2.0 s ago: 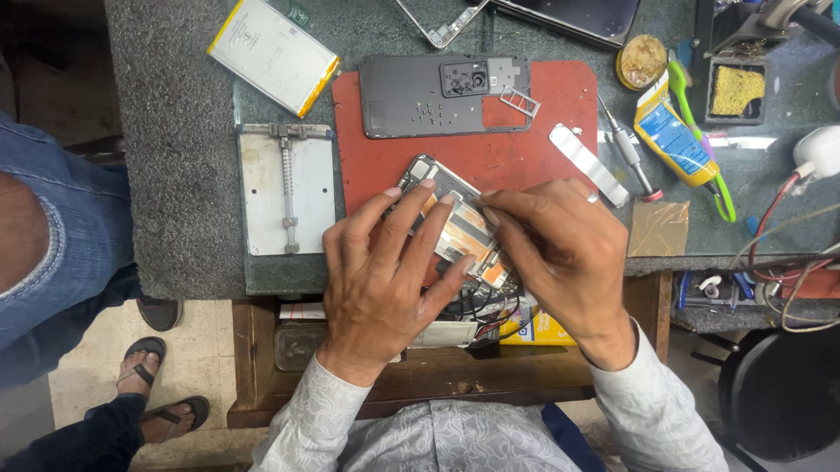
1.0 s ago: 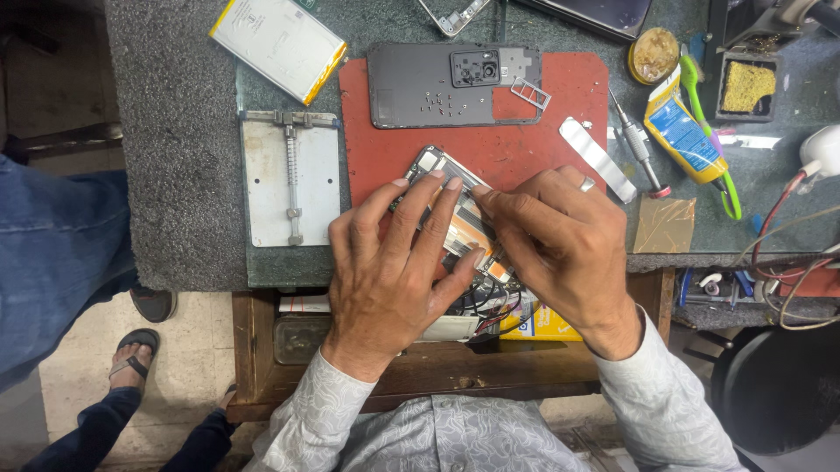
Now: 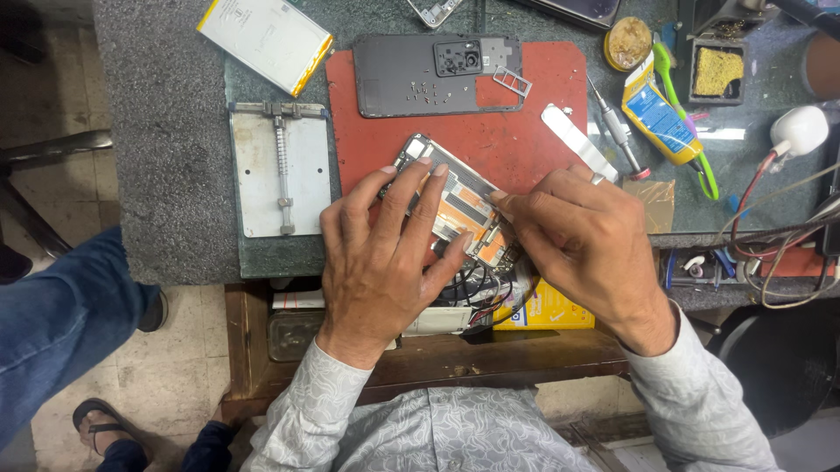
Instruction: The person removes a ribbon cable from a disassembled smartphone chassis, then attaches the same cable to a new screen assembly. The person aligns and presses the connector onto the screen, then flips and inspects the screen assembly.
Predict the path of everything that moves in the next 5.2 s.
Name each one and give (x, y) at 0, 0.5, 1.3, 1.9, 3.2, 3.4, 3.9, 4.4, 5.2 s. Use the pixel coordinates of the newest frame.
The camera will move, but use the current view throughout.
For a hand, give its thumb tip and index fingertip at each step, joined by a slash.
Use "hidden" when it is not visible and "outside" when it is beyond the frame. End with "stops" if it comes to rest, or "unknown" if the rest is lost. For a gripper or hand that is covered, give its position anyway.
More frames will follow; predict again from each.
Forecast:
open smartphone chassis with orange ribbon cable: (453, 201) (456, 200) (459, 199) (458, 198) (461, 196) (461, 197) (458, 201) (441, 209) (469, 223)
small razor blade: (491, 202) (497, 204) (464, 193) hidden (494, 214) (491, 211) (590, 189) (573, 177) (573, 177)
left hand: (466, 238)/(438, 172) (467, 236)/(438, 171) (470, 235)/(439, 168) (469, 236)/(439, 185) (472, 235)/(441, 181) (472, 235)/(441, 181) (462, 242)/(439, 180) (429, 251)/(446, 165) (448, 215)/(467, 170)
right hand: (521, 220)/(506, 206) (527, 221)/(534, 219) (502, 206)/(483, 184) (482, 205)/(469, 188) (526, 231)/(506, 215) (528, 224)/(506, 211) (606, 189)/(601, 174) (576, 181)/(577, 150) (492, 216)/(503, 197)

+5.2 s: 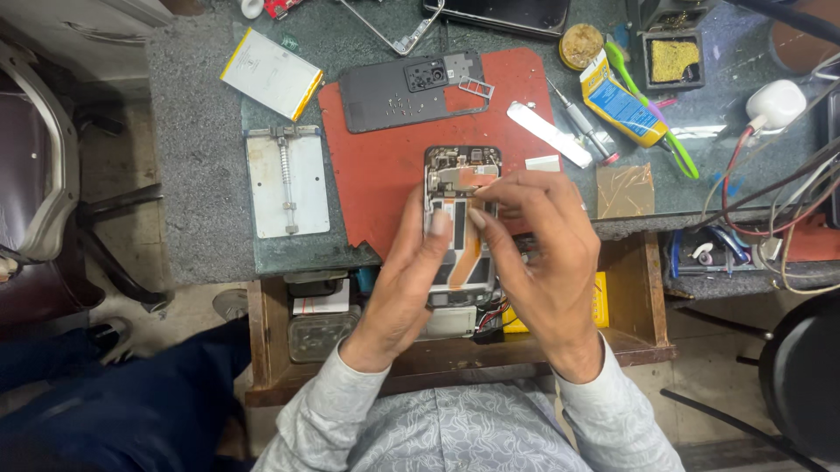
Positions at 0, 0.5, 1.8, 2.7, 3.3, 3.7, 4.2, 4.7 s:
open smartphone chassis with orange ribbon cable: (462, 223) (469, 237) (476, 249) (463, 229) (461, 226) (474, 243) (479, 248) (490, 271)
left hand: (438, 215)/(458, 176) (425, 224)/(471, 184) (433, 216)/(489, 207) (407, 201)/(476, 181) (410, 197)/(480, 186) (435, 213)/(483, 200) (447, 219)/(493, 213) (460, 233)/(520, 239)
right hand: (480, 213)/(487, 193) (477, 227)/(474, 203) (483, 236)/(519, 258) (486, 293)/(522, 322) (486, 286)/(508, 293) (495, 259)/(464, 239) (498, 258)/(481, 244) (601, 197)/(612, 200)

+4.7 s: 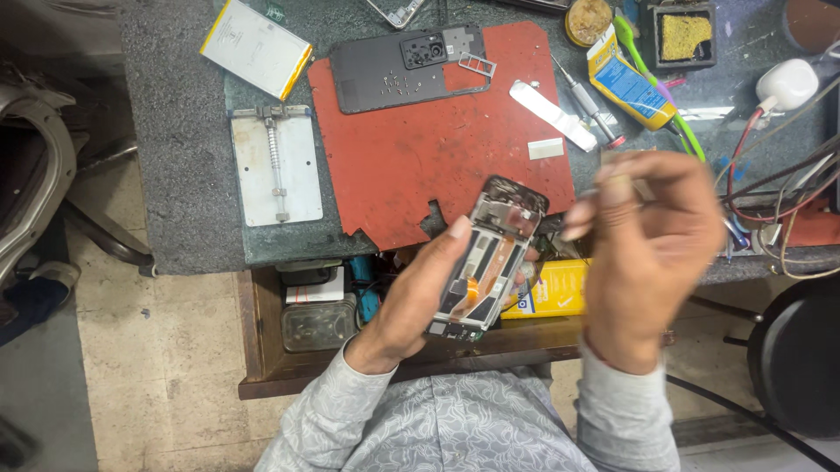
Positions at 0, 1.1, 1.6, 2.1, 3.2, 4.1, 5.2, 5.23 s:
open smartphone chassis with orange ribbon cable: (488, 258) (472, 212) (475, 212) (467, 215) (447, 180) stops
left hand: (458, 220)/(519, 225) (435, 196)/(481, 153) (439, 220)/(465, 144) (418, 198)/(459, 147) (420, 221)/(421, 193) (401, 216)/(421, 188) (418, 194)/(425, 179) (416, 195)/(423, 179)
right hand: (605, 182)/(616, 185) (475, 253)/(472, 218) (490, 256)/(521, 259) (486, 243)/(510, 244) (434, 175)/(434, 161) (441, 176)/(435, 157) (442, 173)/(442, 157) (442, 172)/(443, 157)

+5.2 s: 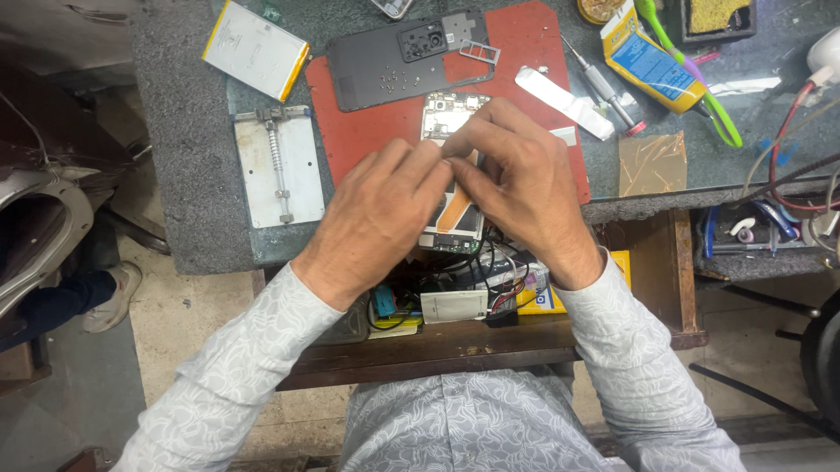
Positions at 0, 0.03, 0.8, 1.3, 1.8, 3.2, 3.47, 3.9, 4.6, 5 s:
small razor blade: (563, 135) (563, 135) (563, 135) (563, 135) (563, 135) (563, 135) (563, 135) (563, 135) (567, 132) (445, 186)
silver SIM tray: (479, 51) (479, 51) (484, 36) (486, 33) (487, 28) (485, 33) (485, 33) (485, 33) (485, 33) (469, 39)
left hand: (429, 189)/(434, 173) (427, 190)/(433, 173) (407, 183)/(419, 159) (410, 176)/(417, 158) (410, 156)/(409, 142) (409, 173)/(417, 166) (389, 221)/(399, 214) (175, 339)/(191, 310) (394, 232)/(374, 196) (438, 190)/(418, 143)
right hand: (453, 166)/(452, 149) (453, 165)/(453, 149) (450, 160)/(459, 147) (450, 158)/(459, 146) (450, 155)/(458, 143) (443, 151)/(453, 142) (446, 152)/(454, 143) (620, 106)/(623, 92) (584, 136)/(602, 124) (468, 193)/(463, 166)

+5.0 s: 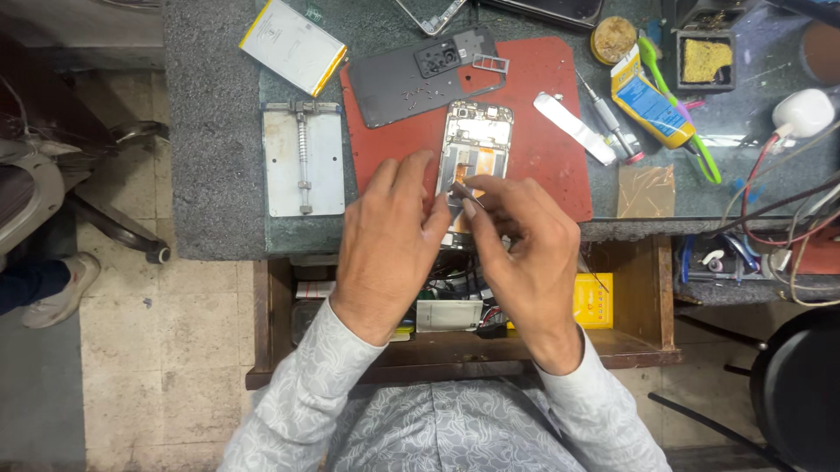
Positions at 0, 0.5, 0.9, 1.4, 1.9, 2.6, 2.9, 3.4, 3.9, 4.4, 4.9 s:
small razor blade: (462, 193) (451, 177) (449, 170) (449, 169) (451, 201) (458, 238) (455, 238) stops
dark gray phone back cover: (425, 76) (409, 85) (409, 84) (413, 93) stops
silver SIM tray: (491, 63) (474, 67) (474, 66) (477, 80) stops
clear plastic film strip: hidden hidden hidden hidden hidden hidden hidden hidden hidden (423, 216) (373, 152)
left hand: (444, 201)/(429, 153) (440, 211)/(431, 167) (444, 187)/(432, 196) (436, 186)/(426, 191) (436, 180)/(429, 188) (441, 174)/(428, 175) (463, 210)/(433, 198) (440, 210)/(424, 205) (437, 205)/(423, 202) (430, 193)/(418, 203) (376, 169)/(378, 178)
right hand: (473, 205)/(472, 178) (461, 185)/(467, 181) (454, 184)/(462, 177) (454, 184)/(460, 180) (460, 211)/(463, 211) (473, 244)/(472, 238) (473, 243)/(476, 237) (463, 247)/(460, 237) (460, 248)/(464, 244) (464, 244)/(460, 235) (461, 240)/(460, 235)

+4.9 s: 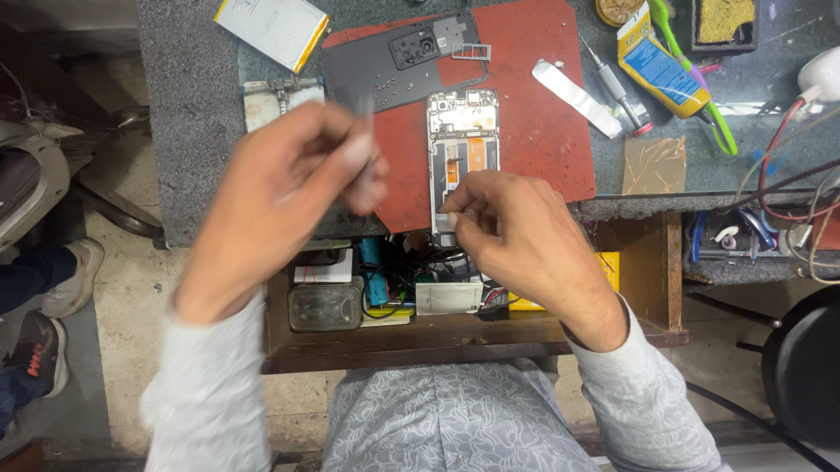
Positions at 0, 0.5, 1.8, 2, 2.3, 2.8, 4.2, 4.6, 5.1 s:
open smartphone chassis with orange ribbon cable: (465, 169) (465, 169) (481, 168) (498, 167) (497, 164) (500, 163) (500, 162) (502, 161) (511, 164)
small razor blade: (446, 220) (577, 181) (540, 203) (541, 173) (525, 156) (521, 150) hidden (522, 152) (550, 182)
left hand: (366, 149)/(370, 159) (70, 316)/(67, 301) (444, 239)/(458, 221) (486, 231)/(495, 217) (518, 237)/(496, 190) (503, 228)/(511, 115) (514, 227)/(506, 116) (517, 226)/(506, 114) (519, 222)/(506, 111)
right hand: (460, 221)/(458, 216) (585, 189)/(587, 173) (547, 205)/(548, 200) (569, 192)/(558, 166) (540, 173)/(538, 151) (533, 168)/(528, 147) (524, 167)/(513, 141) (541, 184)/(525, 152) (569, 205)/(556, 181)

